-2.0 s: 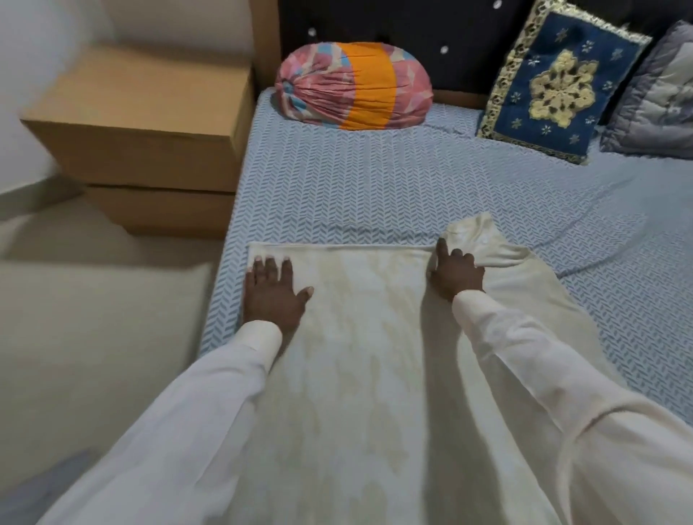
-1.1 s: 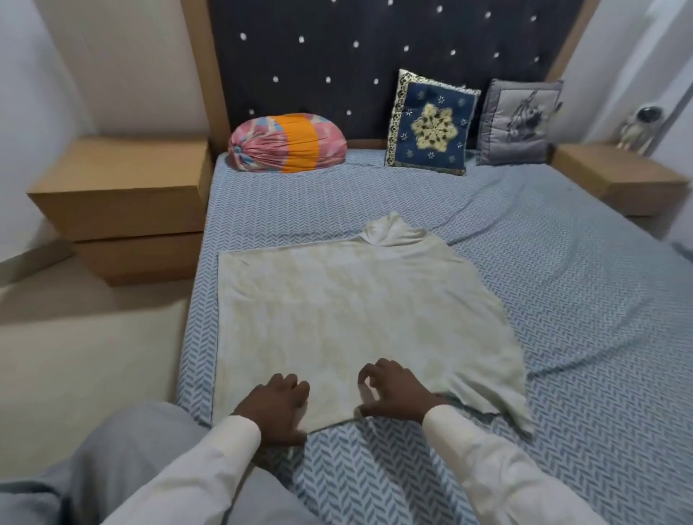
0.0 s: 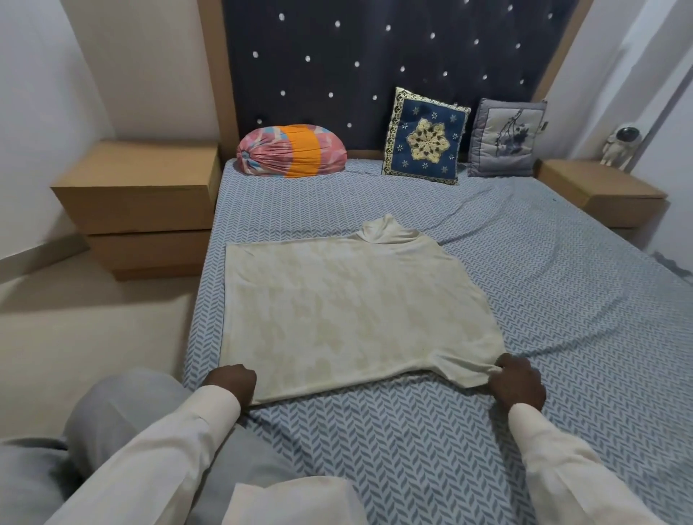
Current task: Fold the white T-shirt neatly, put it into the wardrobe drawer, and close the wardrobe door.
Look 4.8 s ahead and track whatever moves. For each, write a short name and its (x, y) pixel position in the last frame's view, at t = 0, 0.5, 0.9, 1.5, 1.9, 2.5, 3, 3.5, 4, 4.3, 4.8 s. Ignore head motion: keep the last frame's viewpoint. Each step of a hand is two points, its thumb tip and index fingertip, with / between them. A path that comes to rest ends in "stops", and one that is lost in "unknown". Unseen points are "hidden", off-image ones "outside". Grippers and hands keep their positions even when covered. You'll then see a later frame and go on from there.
off-white T-shirt: (357, 308) (351, 307) (353, 306) (352, 307) (352, 304) (362, 308) (357, 285) (358, 284) (357, 283) (356, 284) (351, 288)
left hand: (241, 384)/(240, 379) (242, 387)/(238, 377) (239, 389)/(238, 375) (243, 386)/(240, 380) (242, 390)/(241, 378) (228, 397)/(232, 393) (229, 314)/(225, 317) (240, 300)/(232, 305) (233, 315)/(223, 308) (224, 319)/(219, 312) (356, 339)/(344, 311)
right hand: (495, 377)/(499, 373) (423, 382)/(419, 363) (467, 372)/(485, 369) (510, 377)/(517, 377) (449, 399)/(451, 386) (423, 368)/(423, 363) (395, 293)/(393, 295) (397, 293)/(394, 294) (392, 291)/(394, 295) (387, 290)/(389, 292) (409, 344)/(418, 336)

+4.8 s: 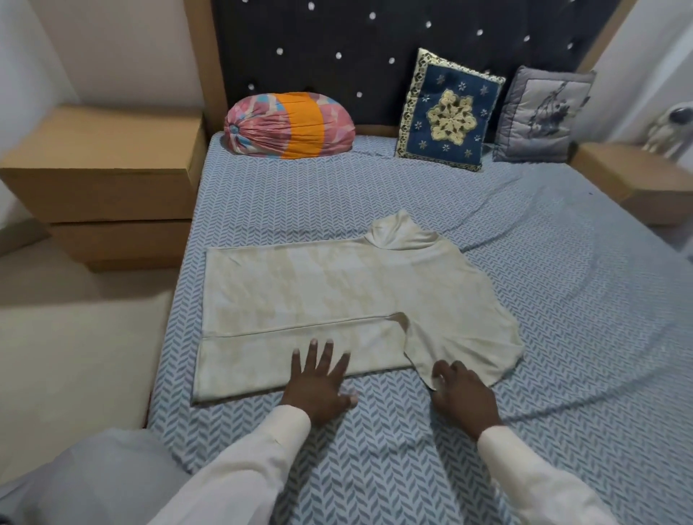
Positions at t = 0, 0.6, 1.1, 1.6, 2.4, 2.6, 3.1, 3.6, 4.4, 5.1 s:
off-white T-shirt: (357, 308) (350, 309) (350, 306) (349, 308) (348, 308) (349, 309) (350, 309) (334, 318) (364, 321) (359, 322)
left hand: (363, 391)/(348, 347) (359, 394)/(348, 349) (360, 396)/(348, 349) (359, 395)/(347, 348) (362, 396)/(349, 349) (339, 354)/(323, 344) (268, 312)/(253, 312) (239, 254)/(235, 238) (208, 320)/(220, 312) (259, 318)/(251, 296)
right hand: (427, 393)/(437, 380) (508, 332)/(513, 326) (442, 307)/(455, 309) (476, 315)/(487, 309) (499, 336)/(508, 328) (468, 322)/(476, 309) (393, 277)/(394, 268) (364, 236)/(363, 234) (406, 288)/(406, 280) (373, 296)/(376, 285)

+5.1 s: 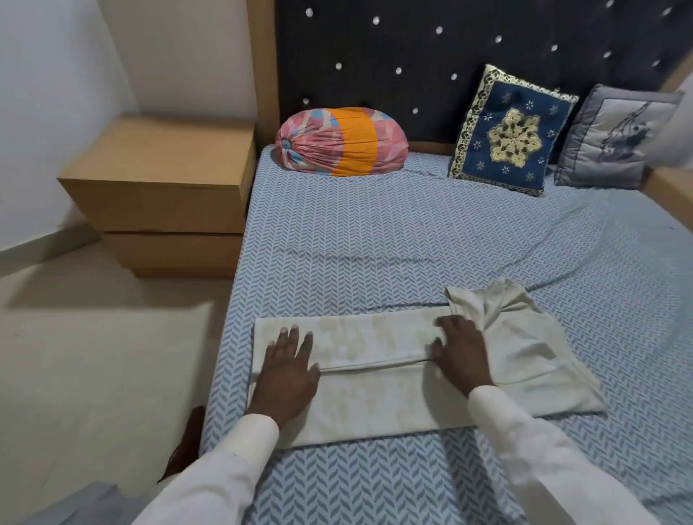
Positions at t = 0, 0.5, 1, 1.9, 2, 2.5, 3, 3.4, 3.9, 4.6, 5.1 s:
off-white T-shirt: (417, 368) (409, 372) (400, 372) (398, 374) (398, 375) (399, 373) (393, 373) (395, 373) (396, 372) (402, 374) (402, 374)
left hand: (316, 363)/(305, 332) (355, 346)/(335, 328) (329, 355)/(309, 336) (329, 356)/(310, 331) (329, 356)/(310, 330) (331, 352)/(310, 331) (331, 353)/(309, 332) (331, 353)/(310, 331) (329, 356)/(310, 329) (329, 354)/(307, 323) (327, 357)/(309, 328)
right hand: (438, 343)/(440, 329) (459, 315)/(480, 291) (573, 368)/(587, 371) (548, 328)/(548, 325) (558, 329)/(555, 322) (475, 316)/(473, 310) (519, 328)/(523, 318) (526, 322)/(533, 311) (513, 355)/(524, 343) (447, 349)/(458, 354) (498, 358)/(498, 355)

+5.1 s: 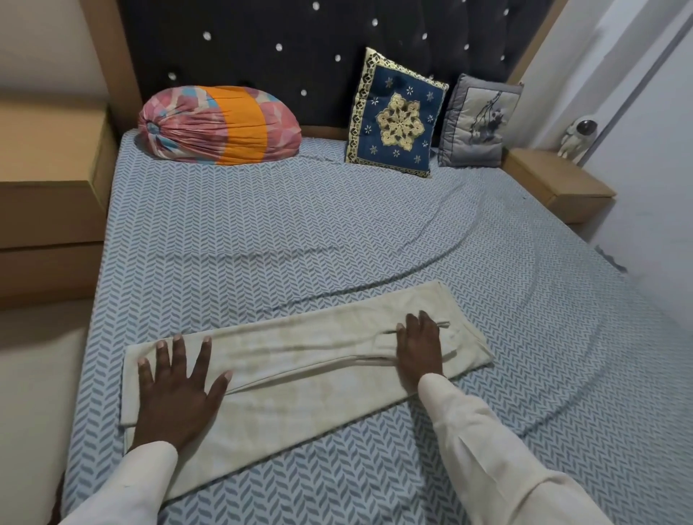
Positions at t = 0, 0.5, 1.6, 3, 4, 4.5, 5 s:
off-white T-shirt: (312, 371) (312, 371) (342, 368) (355, 360) (294, 407) (316, 383) (338, 377)
left hand: (227, 374)/(202, 344) (200, 383)/(184, 367) (162, 471)/(161, 459) (212, 446)/(202, 432) (197, 521)/(190, 437) (245, 524)/(248, 442) (277, 516)/(271, 448)
right hand: (403, 335)/(404, 331) (390, 326)/(396, 323) (117, 397)/(146, 370) (188, 388)/(190, 345) (204, 412)/(181, 365) (360, 359)/(337, 326) (394, 343)/(388, 313)

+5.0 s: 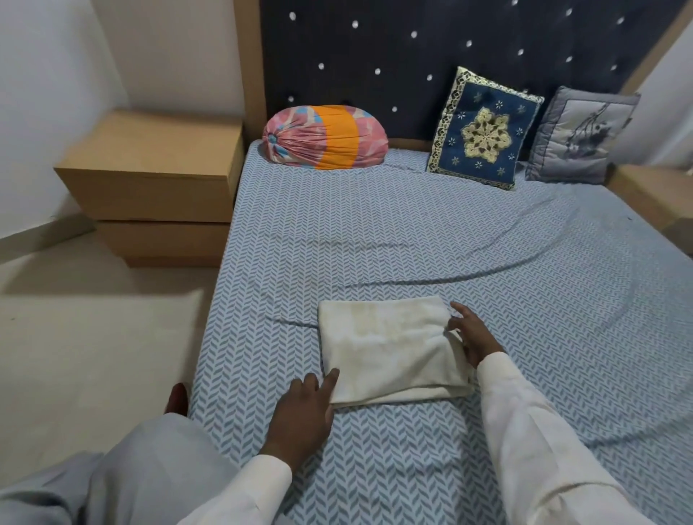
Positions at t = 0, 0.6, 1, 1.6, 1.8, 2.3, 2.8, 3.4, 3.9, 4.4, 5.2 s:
off-white T-shirt: (392, 351) (392, 353) (392, 352) (392, 346) (384, 343) (301, 352) (302, 352) (304, 349) (304, 349) (294, 338) (341, 422)
left hand: (328, 439)/(331, 389) (341, 403)/(336, 373) (340, 389)/(327, 407) (332, 382)/(325, 389) (324, 386)/(321, 386) (240, 359)/(235, 333) (342, 401)/(334, 374) (358, 439)/(370, 420) (361, 439)/(373, 410) (331, 386)/(338, 359) (268, 350)/(262, 322)
right hand: (447, 330)/(445, 304) (463, 379)/(471, 351) (392, 349)/(389, 334) (331, 315)/(330, 304) (329, 309)/(325, 304) (261, 326)/(248, 319) (375, 324)/(363, 315) (382, 320)/(369, 320) (386, 326)/(367, 317) (372, 305)/(365, 302) (408, 335)/(414, 331)

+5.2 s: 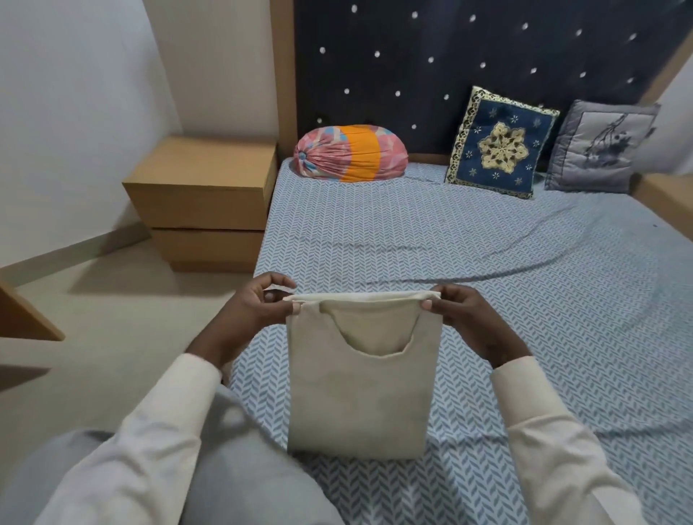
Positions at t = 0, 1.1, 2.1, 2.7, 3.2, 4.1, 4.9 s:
left hand: (302, 311)/(297, 291) (318, 422)/(302, 416) (301, 331)/(302, 334) (313, 308)/(312, 310) (306, 308)/(301, 308) (309, 437)/(283, 392) (337, 402)/(334, 387)
right hand: (420, 307)/(426, 304) (401, 437)/(418, 442) (391, 325)/(389, 324) (394, 319)/(390, 318) (390, 314)/(394, 319) (408, 435)/(420, 443) (388, 407)/(386, 402)

